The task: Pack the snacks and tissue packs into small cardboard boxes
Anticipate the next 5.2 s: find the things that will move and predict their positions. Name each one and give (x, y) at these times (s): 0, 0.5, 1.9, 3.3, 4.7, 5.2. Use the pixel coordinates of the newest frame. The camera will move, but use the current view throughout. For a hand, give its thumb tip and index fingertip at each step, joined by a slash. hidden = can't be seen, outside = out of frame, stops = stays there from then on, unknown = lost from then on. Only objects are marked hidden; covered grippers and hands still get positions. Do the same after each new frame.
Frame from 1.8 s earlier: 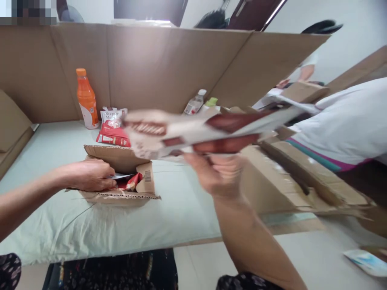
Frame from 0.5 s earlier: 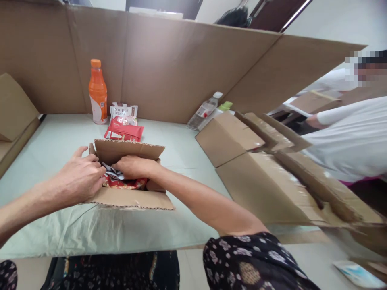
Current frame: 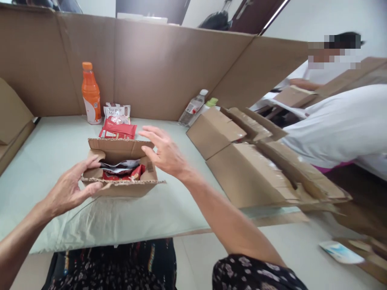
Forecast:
small cardboard box with barcode flap: (122, 171) (120, 173) (194, 131) stops
small cardboard box with torn flaps: (12, 111) (12, 111) hidden (26, 130) hidden hidden
red snack pouch: (118, 130) (118, 130) (118, 130) (118, 130) (122, 134) (170, 164)
left hand: (100, 181)/(99, 157) (94, 169)/(100, 164) (122, 179)/(125, 174) (12, 135)/(7, 135) unknown
right hand: (143, 147)/(134, 138) (141, 178)/(134, 163) (195, 135)/(201, 126) (143, 175)/(140, 169) (129, 140)/(132, 139) (164, 167)/(168, 165)

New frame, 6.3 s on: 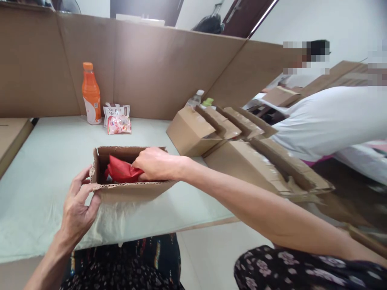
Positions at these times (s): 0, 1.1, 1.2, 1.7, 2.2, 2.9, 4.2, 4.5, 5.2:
small cardboard box with torn flaps: (132, 175) (139, 179) (139, 179) (137, 184) (134, 181) (132, 178) (127, 176) (126, 177) (211, 171)
red snack pouch: (123, 171) (141, 178) (141, 179) (139, 180) (136, 185) (129, 186) hidden hidden hidden
small pink snack packet: (119, 125) (120, 124) (120, 125) (126, 127) (131, 161) (123, 175) hidden hidden hidden
right hand: (141, 174)/(144, 176) (129, 122)/(125, 118) (126, 122)/(123, 117) (129, 127)/(129, 123) (141, 160)/(147, 160) (141, 176)/(139, 178) (158, 179)/(158, 153) (153, 200)/(149, 165) (230, 187)/(255, 175)

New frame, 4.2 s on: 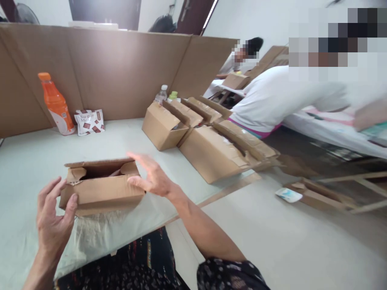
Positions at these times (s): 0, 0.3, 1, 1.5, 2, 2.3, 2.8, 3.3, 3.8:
small cardboard box with torn flaps: (104, 187) (104, 188) (185, 163) (189, 153) (188, 154) (189, 153) (194, 153) stops
left hand: (75, 194)/(67, 181) (71, 205)/(70, 189) (166, 153)/(160, 139) (170, 196)/(174, 186) (180, 182)/(181, 168) (175, 189)/(176, 174) (131, 217)/(136, 201) (102, 199)/(103, 187) (106, 226)/(105, 209)
right hand: (129, 185)/(127, 159) (128, 207)/(122, 172) (199, 177)/(216, 161) (199, 165)/(221, 151) (198, 165)/(209, 154) (201, 167)/(217, 155) (143, 176)/(145, 163) (143, 213)/(141, 196) (147, 213)/(144, 201)

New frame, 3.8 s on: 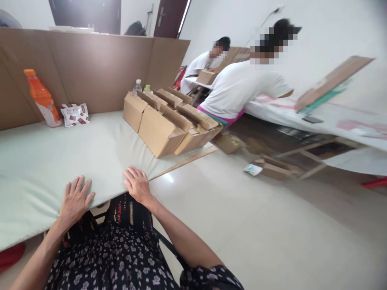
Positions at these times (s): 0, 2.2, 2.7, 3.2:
small cardboard box with torn flaps: (160, 131) (127, 169) (134, 170) (95, 171)
red snack pouch: hidden (121, 164) (114, 160) (110, 125)
small pink snack packet: hidden (114, 156) (112, 151) (112, 110)
right hand: (125, 180)/(123, 172) (128, 164)/(120, 158) (123, 150)/(124, 156) (115, 117)/(118, 119)

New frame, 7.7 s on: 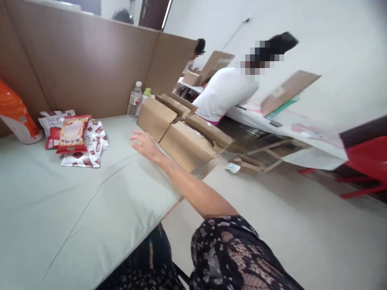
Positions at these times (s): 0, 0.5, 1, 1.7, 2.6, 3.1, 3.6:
taped brown cardboard box: (187, 147) (187, 148) (194, 176) (146, 220) hidden hidden hidden
small brown cardboard box: (157, 118) (157, 118) (157, 118) (157, 118) (157, 118) (158, 116) (160, 142)
white sachets: hidden hidden (178, 157) (127, 211) (133, 132) stops
right hand: (130, 144)/(128, 140) (184, 148)/(191, 139) (184, 171)/(172, 168) (142, 210)/(135, 196) (114, 139)/(114, 141) (167, 116)/(171, 107) (172, 145)/(171, 147)

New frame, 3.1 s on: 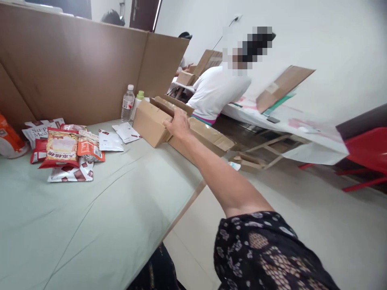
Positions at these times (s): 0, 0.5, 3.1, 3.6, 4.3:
small brown cardboard box: (153, 122) (156, 152) hidden hidden hidden
long brown cardboard box: (209, 139) (209, 139) (205, 145) (181, 179) (116, 261)
right hand: (163, 122)/(167, 112) (169, 156)/(169, 157) (206, 136)/(218, 138) (183, 179)/(186, 180) (140, 254)/(118, 227)

